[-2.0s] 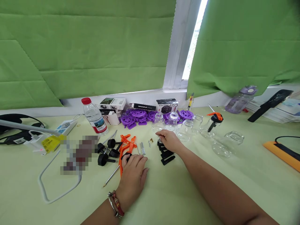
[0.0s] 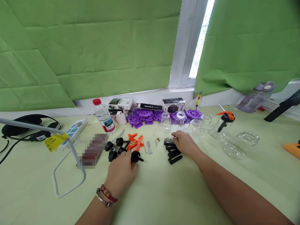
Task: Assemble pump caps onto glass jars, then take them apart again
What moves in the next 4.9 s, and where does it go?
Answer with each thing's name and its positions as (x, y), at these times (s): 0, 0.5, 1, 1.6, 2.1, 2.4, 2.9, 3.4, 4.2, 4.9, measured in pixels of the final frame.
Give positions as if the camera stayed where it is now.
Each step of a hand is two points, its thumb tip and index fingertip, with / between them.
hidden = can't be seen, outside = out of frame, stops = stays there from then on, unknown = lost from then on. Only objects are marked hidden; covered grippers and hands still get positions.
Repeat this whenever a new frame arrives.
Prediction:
black pump cap with metal spout: (135, 157) (144, 165) (145, 158) (150, 165) (154, 183) (153, 182) (142, 156) (168, 134) (130, 147) (120, 153)
orange pump lever: (141, 160) (146, 160) (142, 156) (145, 164) (156, 179) (145, 181) (138, 169) (135, 156) stops
left hand: (133, 163)/(133, 160) (137, 168)/(142, 165) (142, 163)/(147, 154) (145, 171)/(153, 162) (145, 189)/(161, 184) (146, 188)/(158, 179) (145, 162)/(144, 152) (135, 147)/(130, 151) (162, 193)/(158, 202) (154, 192)/(151, 200)
right hand: (175, 138)/(170, 137) (159, 157)/(153, 158) (153, 173)/(149, 152) (154, 171)/(153, 160) (155, 164)/(158, 167) (157, 143)/(157, 147) (149, 150)/(149, 157) (167, 131)/(169, 135) (129, 155)/(130, 144) (123, 158)/(122, 148)

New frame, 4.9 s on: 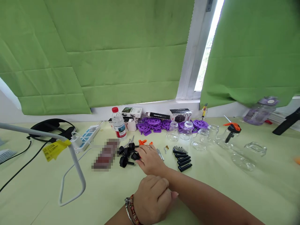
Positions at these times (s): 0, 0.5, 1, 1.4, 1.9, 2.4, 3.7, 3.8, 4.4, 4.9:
black pump cap with orange lever and spout: (234, 129) (234, 129) (233, 125) (263, 109) (178, 164) (169, 177) (151, 175) stops
clear glass jar: (227, 139) (227, 139) (227, 138) (237, 120) (177, 177) (176, 183) (157, 202) stops
black plastic pump tube: (228, 138) (228, 138) (229, 136) (240, 120) hidden hidden (156, 204) stops
left hand: (171, 191)/(168, 198) (173, 189)/(172, 197) (171, 187)/(170, 193) (171, 188)/(173, 189) (189, 182)/(174, 151) (187, 193)/(171, 156) (154, 177)/(164, 169) (153, 177)/(163, 168) (154, 177)/(163, 169) (151, 175)/(163, 169)
right hand: (137, 161)/(136, 152) (226, 139)/(227, 131) (226, 123)/(229, 123) (247, 111)/(258, 103) (177, 171)/(175, 151) (178, 203)/(172, 156) (172, 153)/(172, 163) (171, 156)/(171, 161) (170, 157)/(170, 160) (173, 160)/(171, 156)

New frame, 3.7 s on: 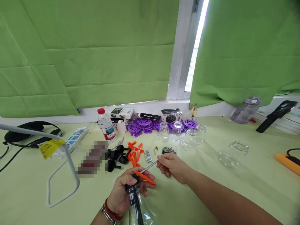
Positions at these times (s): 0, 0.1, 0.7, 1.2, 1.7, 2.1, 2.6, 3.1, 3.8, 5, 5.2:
black pump cap with orange lever and spout: (134, 181) (133, 181) (134, 181) (131, 182) (132, 179) (127, 177) (128, 177) (135, 178) (132, 190) (113, 173) (116, 177)
clear glass jar: (140, 209) (140, 209) (140, 209) (138, 210) (139, 208) (137, 207) (146, 201) (161, 192) (156, 177) (173, 174) (206, 156)
black plastic pump tube: (139, 211) (139, 211) (140, 211) (137, 212) (138, 211) (137, 210) (144, 199) (157, 189) (153, 178) (136, 166) (142, 171)
left hand: (137, 183)/(148, 173) (137, 182)/(147, 173) (138, 182)/(148, 173) (134, 181)/(148, 174) (134, 179)/(146, 171) (131, 176)/(142, 168) (132, 172)/(139, 162) (141, 180)/(137, 157) (139, 199)/(134, 176) (108, 179)/(117, 164) (115, 184)/(120, 167)
right hand: (158, 156)/(158, 166) (157, 159)/(157, 164) (156, 160)/(156, 163) (158, 163)/(157, 159) (160, 154)/(158, 154) (159, 152)/(157, 154) (153, 158)/(153, 165) (166, 187)/(156, 183) (170, 174)/(157, 162) (186, 183)/(187, 177) (208, 172)/(220, 157)

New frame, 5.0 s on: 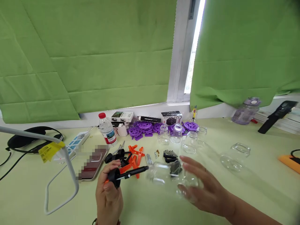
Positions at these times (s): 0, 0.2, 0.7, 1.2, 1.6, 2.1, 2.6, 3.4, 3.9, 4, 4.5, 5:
black pump cap with orange lever and spout: (114, 178) (117, 182) (125, 184) (124, 189) (139, 205) (139, 181) (139, 171) (142, 172) (141, 169) stops
clear glass jar: (173, 178) (208, 159) (216, 163) (209, 152) stops
black plastic pump tube: (137, 171) (143, 175) (151, 180) (150, 180) (161, 194) (156, 190) (152, 182) (150, 182) (148, 178) (149, 178) (150, 179) (149, 181)
left hand: (109, 184)/(117, 168) (116, 189)/(121, 171) (128, 193)/(130, 175) (130, 202)/(130, 176) outside/(142, 190) (152, 197)/(135, 169) (154, 185)/(138, 161) (151, 191)/(139, 164) (149, 184)/(139, 164) (149, 184)/(139, 163) (151, 185)/(142, 164) (154, 185)/(142, 169)
right hand: (188, 187)/(187, 181) (210, 175)/(221, 159) (213, 173)/(220, 160) (208, 159)/(223, 147) (169, 186)/(166, 192) (159, 182)/(165, 207) (158, 186)/(162, 202) (152, 184)/(155, 200) (151, 180)/(152, 192) (150, 179)/(152, 192) (150, 180)/(154, 191) (155, 181)/(147, 182)

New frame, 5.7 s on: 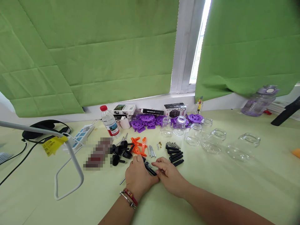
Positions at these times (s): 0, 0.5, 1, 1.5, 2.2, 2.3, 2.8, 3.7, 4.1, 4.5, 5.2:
black pump cap with orange lever and spout: (143, 161) (143, 160) (137, 160) (127, 157) (128, 158) (130, 158) (133, 158) (136, 161) (131, 161) (138, 169) (134, 171)
black plastic pump tube: (151, 171) (151, 171) (146, 171) (140, 170) (144, 172) (145, 172) (147, 173) (149, 173) (161, 163) (163, 163) (164, 158)
left hand: (156, 173)/(143, 160) (157, 173)/(143, 160) (153, 175)/(137, 156) (146, 170)/(126, 149) (152, 175)/(133, 149) (152, 176)/(134, 149) (153, 177)/(137, 150) (154, 179)/(142, 154) (139, 167)/(139, 156) (139, 178)/(144, 165) (155, 174)/(155, 163)
right hand: (158, 171)/(150, 171) (159, 172)/(150, 172) (160, 173)/(151, 169) (155, 175)/(144, 165) (163, 166)/(156, 160) (169, 172)/(161, 167) (181, 163)/(177, 164) (152, 175)/(157, 184) (162, 168)/(164, 175) (163, 166)/(160, 169) (166, 162)/(164, 161)

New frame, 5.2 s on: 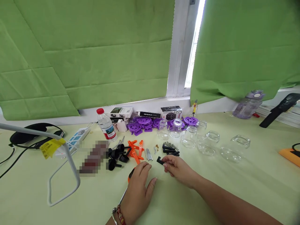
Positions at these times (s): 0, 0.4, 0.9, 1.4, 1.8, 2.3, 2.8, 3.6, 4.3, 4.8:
black plastic pump tube: (161, 161) (160, 160) (156, 157) (173, 155) (172, 165) hidden hidden (170, 165) stops
left hand: (152, 178)/(152, 166) (149, 152)/(156, 157) (151, 156)/(155, 155) (149, 158)/(151, 155) (145, 152)/(152, 153) (150, 156)/(150, 153) (150, 162)/(154, 160) (149, 155)/(147, 151) (151, 157)/(150, 153) (150, 158)/(150, 153)
right hand: (163, 165)/(161, 164) (160, 160)/(156, 161) (155, 155)/(155, 158) (171, 153)/(173, 155) (175, 168)/(174, 166) (156, 153)/(153, 154) (153, 158)/(152, 159) (167, 141)/(168, 142) (168, 142)/(165, 145) (167, 144)/(164, 146)

